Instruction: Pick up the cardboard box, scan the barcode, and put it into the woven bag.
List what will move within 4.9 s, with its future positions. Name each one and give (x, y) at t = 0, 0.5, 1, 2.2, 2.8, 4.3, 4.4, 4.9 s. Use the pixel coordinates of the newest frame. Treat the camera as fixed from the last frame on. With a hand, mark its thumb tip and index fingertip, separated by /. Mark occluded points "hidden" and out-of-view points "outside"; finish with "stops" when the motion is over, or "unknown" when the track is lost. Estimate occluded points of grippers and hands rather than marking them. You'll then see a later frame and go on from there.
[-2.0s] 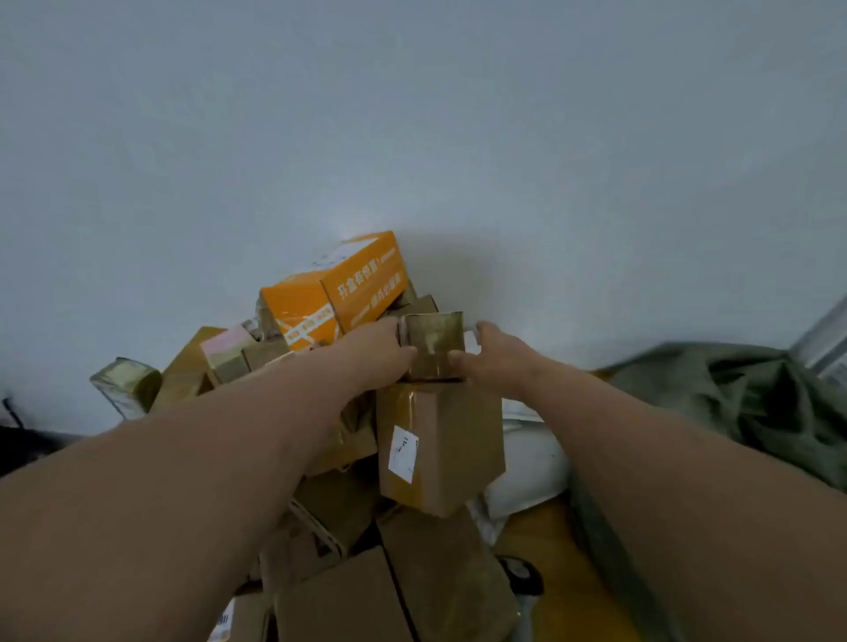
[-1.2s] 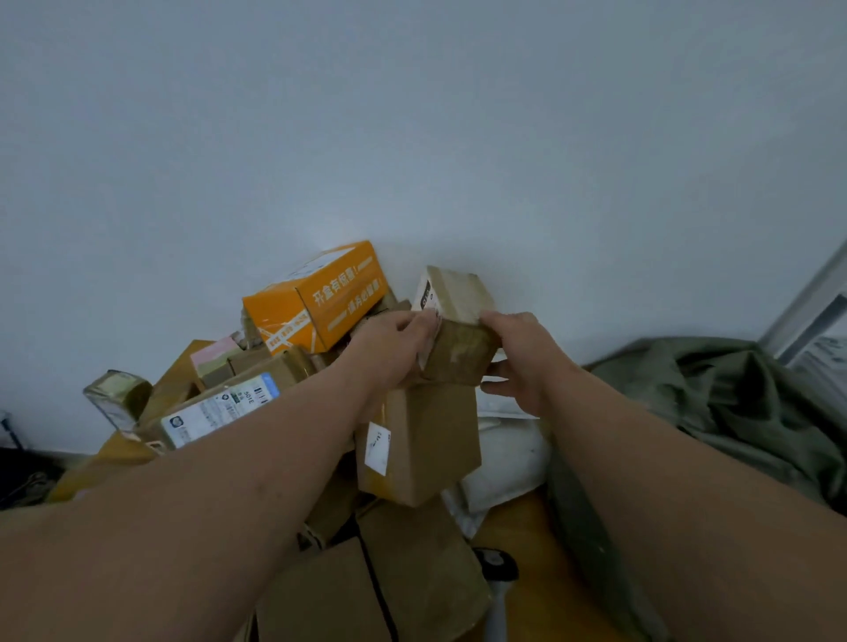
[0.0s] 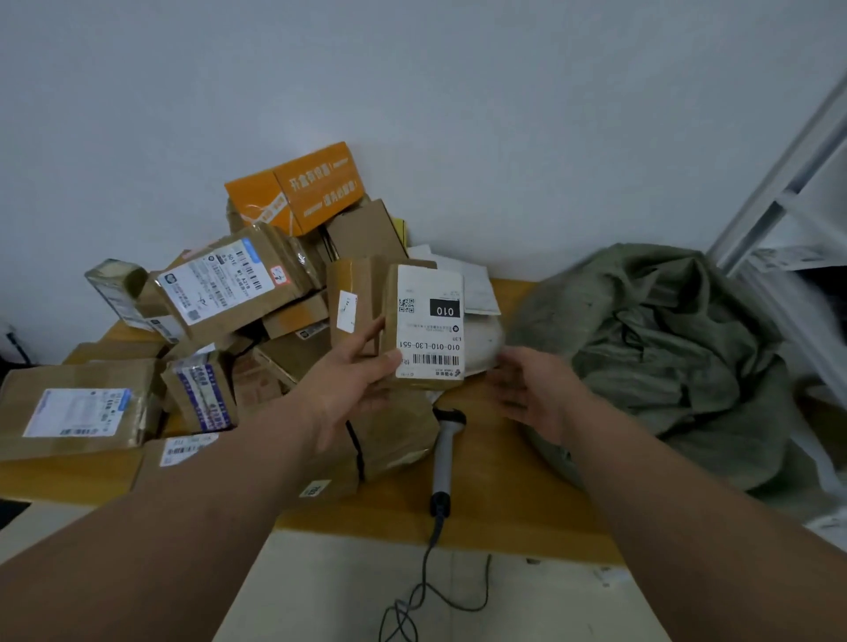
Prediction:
small cardboard box with 010 label: (426, 324) (433, 361) (437, 351) (414, 249) (435, 244) (626, 337) (628, 344) (628, 344)
corded handheld barcode scanner: (445, 447) (445, 447) (463, 452) (520, 336) (542, 325) (673, 357) (669, 350) (545, 294)
left hand: (402, 356)/(387, 320) (407, 382)/(394, 346) (411, 376)/(397, 339) (403, 281)/(367, 243) (431, 272)/(395, 240) (629, 321)/(612, 304) (613, 295)/(602, 284) (414, 257)/(390, 232)
right hand: (497, 351)/(489, 361) (452, 440)/(449, 439) (448, 456)/(455, 447) (502, 329)/(504, 345) (528, 322)/(532, 329) (673, 335)/(672, 340) (669, 330)/(667, 333) (540, 284)/(538, 287)

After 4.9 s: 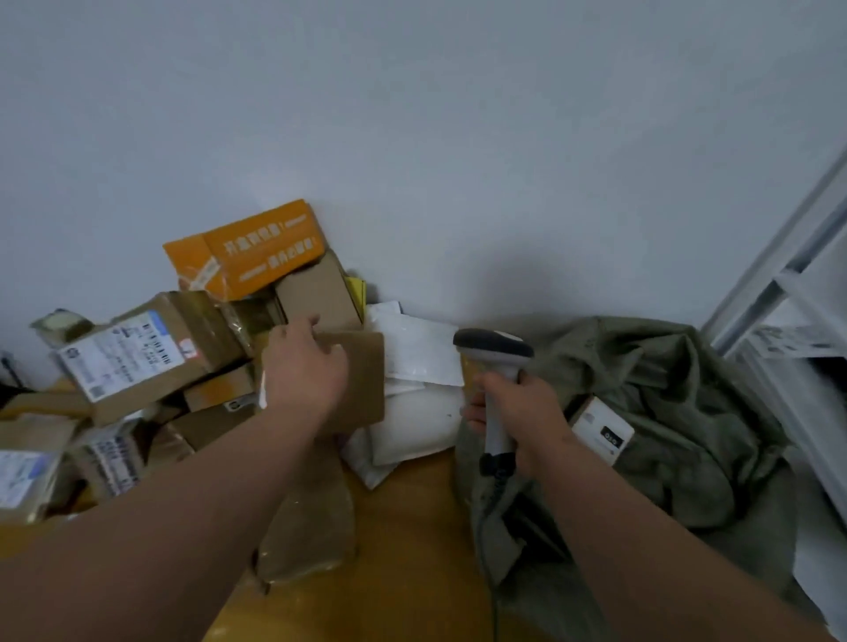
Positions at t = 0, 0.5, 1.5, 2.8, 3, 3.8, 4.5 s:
large cardboard box with orange tape: (337, 380) (317, 384) (366, 397) (380, 345) (366, 344) (316, 336) (341, 342)
corded handheld barcode scanner: (495, 381) (378, 376) (447, 378) (498, 402) (487, 412) (466, 413) (437, 385)
left hand: (332, 343)/(313, 311) (304, 358)/(259, 328) (334, 322)/(337, 348) (327, 406)/(298, 366) (289, 389)/(290, 373) (280, 389)/(257, 342) (321, 400)/(283, 340)
right hand: (476, 380)/(474, 382) (355, 364)/(362, 372) (426, 376)/(437, 365) (453, 402)/(477, 391) (447, 418)/(467, 402) (447, 403)/(441, 410) (409, 379)/(408, 404)

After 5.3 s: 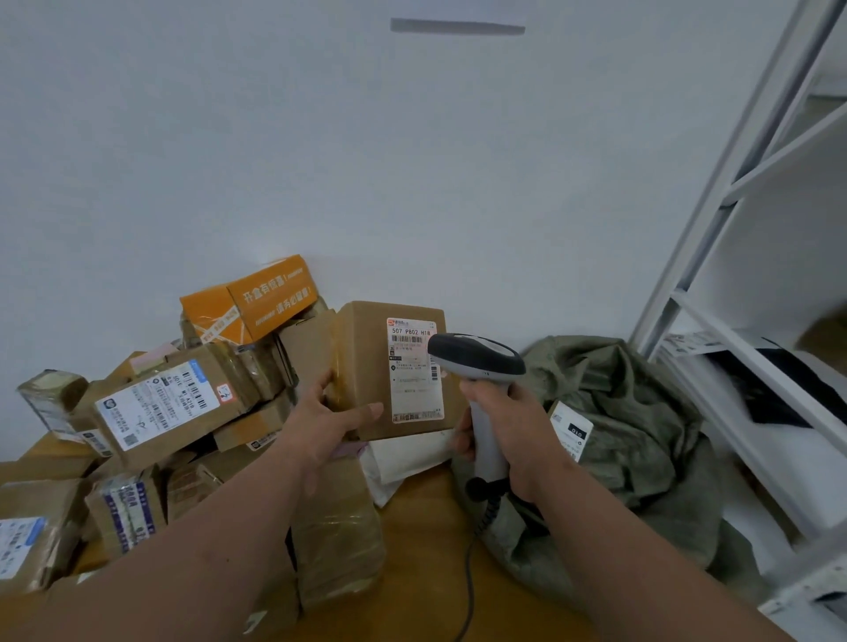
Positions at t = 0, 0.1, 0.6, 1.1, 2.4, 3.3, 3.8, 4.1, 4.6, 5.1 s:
large cardboard box with orange tape: (390, 369) (398, 369) (520, 372) (650, 410) (593, 429) (599, 437) stops
tape-wrapped box with yellowish label: (337, 532) (337, 532) (337, 532) (337, 532) (337, 532) (337, 532) (336, 524) (338, 521) (392, 489) (413, 458)
corded handheld barcode scanner: (480, 389) (489, 391) (618, 412) (750, 430) (641, 441) (445, 438) (380, 487) (383, 497) (451, 485) (486, 458)
left hand: (383, 406)/(339, 365) (391, 406)/(346, 364) (505, 390)/(465, 359) (651, 406)/(617, 403) (575, 441)/(561, 422) (345, 445)/(326, 427) (297, 509)/(293, 509) (312, 514)/(305, 499) (347, 486)/(364, 472) (411, 436)/(365, 446)
right hand: (461, 382)/(459, 403) (470, 385)/(469, 403) (592, 403)/(593, 407) (718, 420)/(718, 421) (623, 431)/(629, 436) (427, 446)/(432, 455) (363, 498)/(368, 500) (366, 508)/(369, 500) (431, 486)/(450, 468) (463, 455)/(477, 440)

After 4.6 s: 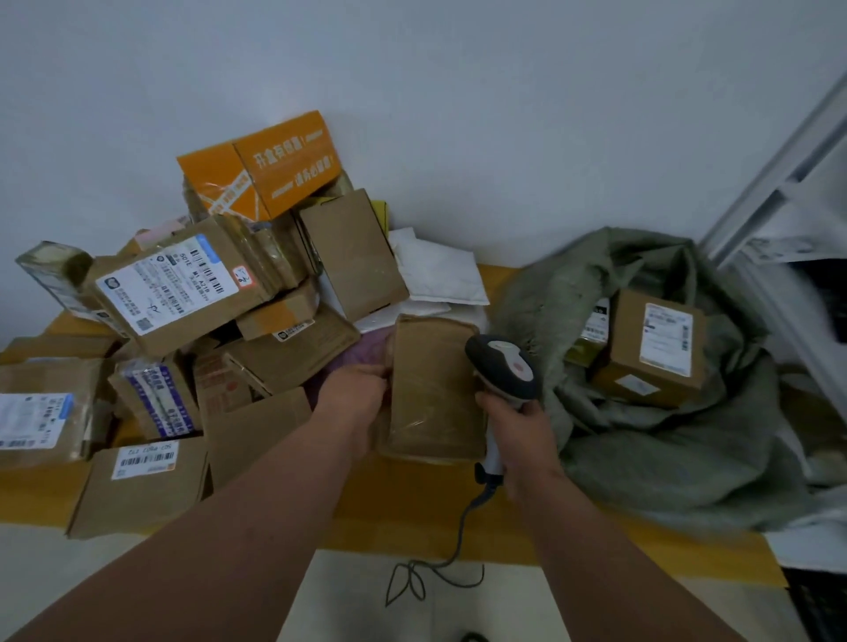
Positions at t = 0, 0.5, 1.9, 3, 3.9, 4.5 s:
tape-wrapped box with yellowish label: (434, 390) (455, 360) (477, 355) (465, 327) (476, 324) (482, 320)
corded handheld barcode scanner: (500, 390) (544, 366) (614, 340) (611, 348) (653, 346) (668, 346)
left hand: (387, 385)/(406, 373) (469, 338)/(406, 344) (518, 372)/(501, 378) (504, 381)/(439, 328) (543, 377)/(464, 318) (549, 375)/(476, 310)
right hand: (479, 391)/(497, 373) (521, 362)/(533, 346) (589, 347)/(590, 330) (582, 346)/(585, 356) (625, 354)/(627, 371) (639, 350)/(636, 363)

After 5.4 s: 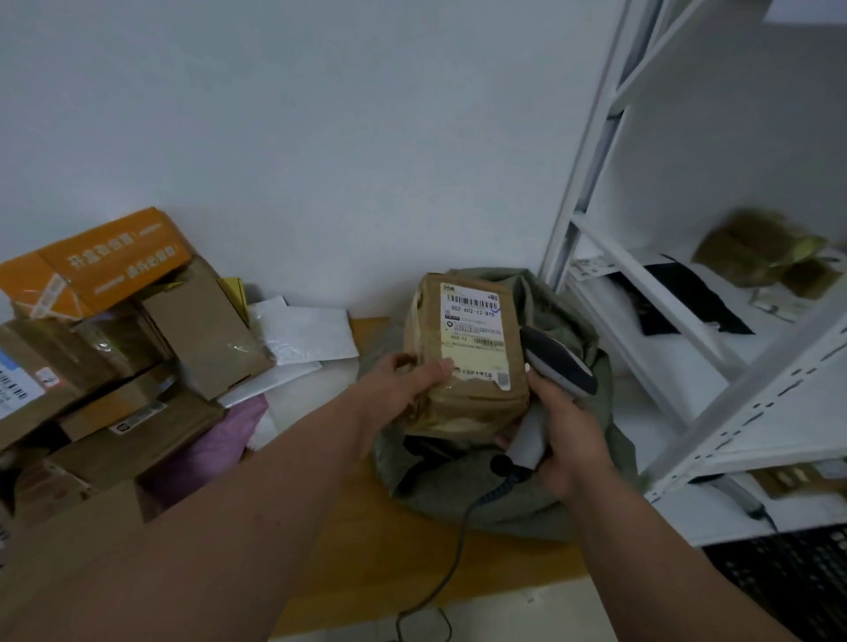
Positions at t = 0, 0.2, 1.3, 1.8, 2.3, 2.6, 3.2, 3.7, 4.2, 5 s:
tape-wrapped box with yellowish label: (466, 357) (489, 388) (430, 395) stops
cube-shaped cardboard box with white label: (73, 543) (73, 543) (73, 543) (73, 543) (73, 543) (73, 543) (91, 566) (163, 544) (223, 514) (259, 436)
corded handheld barcode scanner: (545, 390) (564, 400) (486, 360) (496, 400) (525, 392) (425, 385) (209, 487) (248, 487) (306, 467) (345, 417)
green woven bag: (500, 417) (500, 417) (500, 381) (495, 398) stops
left hand: (466, 360)/(422, 357) (485, 382)/(450, 395) (351, 377)/(347, 346) (346, 380)/(337, 339) (394, 392)/(401, 347) (274, 408)/(268, 371) (22, 567)/outside (85, 584)/(89, 506) (161, 491)/(162, 485) (191, 416)/(212, 422)
right hand: (522, 373)/(517, 374) (540, 378)/(535, 390) (469, 360)/(480, 365) (477, 405)/(496, 398) (511, 401)/(514, 392) (412, 408)/(412, 395) (191, 515)/(193, 513) (221, 502)/(225, 503) (269, 469)/(294, 458) (293, 413)/(330, 397)

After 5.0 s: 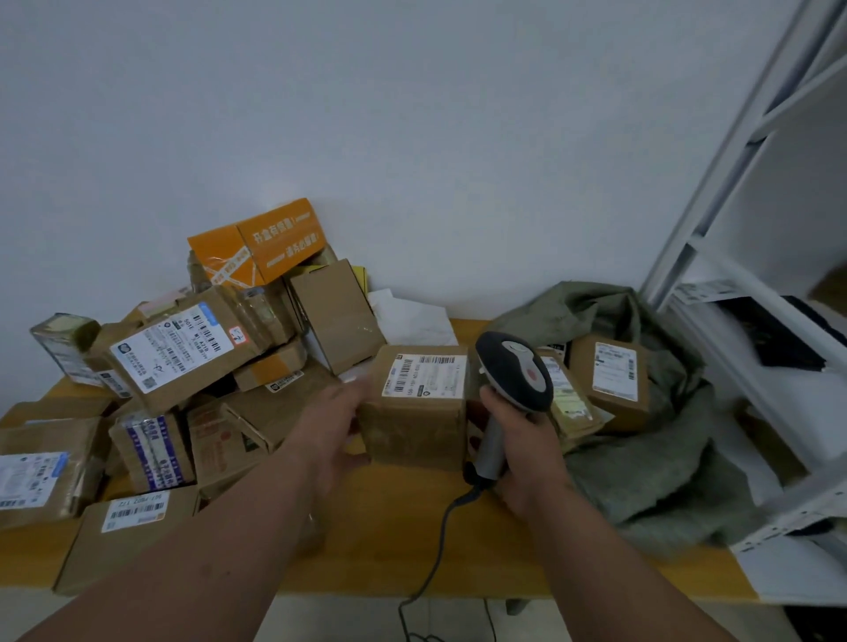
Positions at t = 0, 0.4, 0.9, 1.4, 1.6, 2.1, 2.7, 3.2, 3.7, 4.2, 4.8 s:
cube-shaped cardboard box with white label: (417, 404) (479, 392) (507, 380) (524, 388) (530, 387) (578, 381) (627, 358) (648, 367) (686, 431) (681, 452) (665, 451)
corded handheld barcode scanner: (508, 394) (558, 404) (593, 417) (613, 426) (618, 424) (702, 436) (692, 427) (719, 448) (819, 452) (761, 437) (656, 380)
left hand: (381, 374)/(381, 385) (448, 392)/(445, 363) (491, 367)/(477, 347) (519, 369)/(495, 347) (526, 369)/(502, 350) (571, 363)/(539, 346) (619, 340)/(577, 322) (642, 351)/(600, 328) (660, 402)/(635, 395) (623, 403)/(606, 384) (547, 364)/(543, 352)
right hand: (472, 383)/(484, 377) (530, 394)/(532, 387) (571, 436)/(571, 419) (597, 456)/(610, 450) (603, 456)/(617, 458) (673, 441)/(679, 446) (666, 430)/(672, 434) (693, 440)/(697, 447) (784, 454)/(786, 461) (732, 434)/(731, 437) (635, 372)/(633, 384)

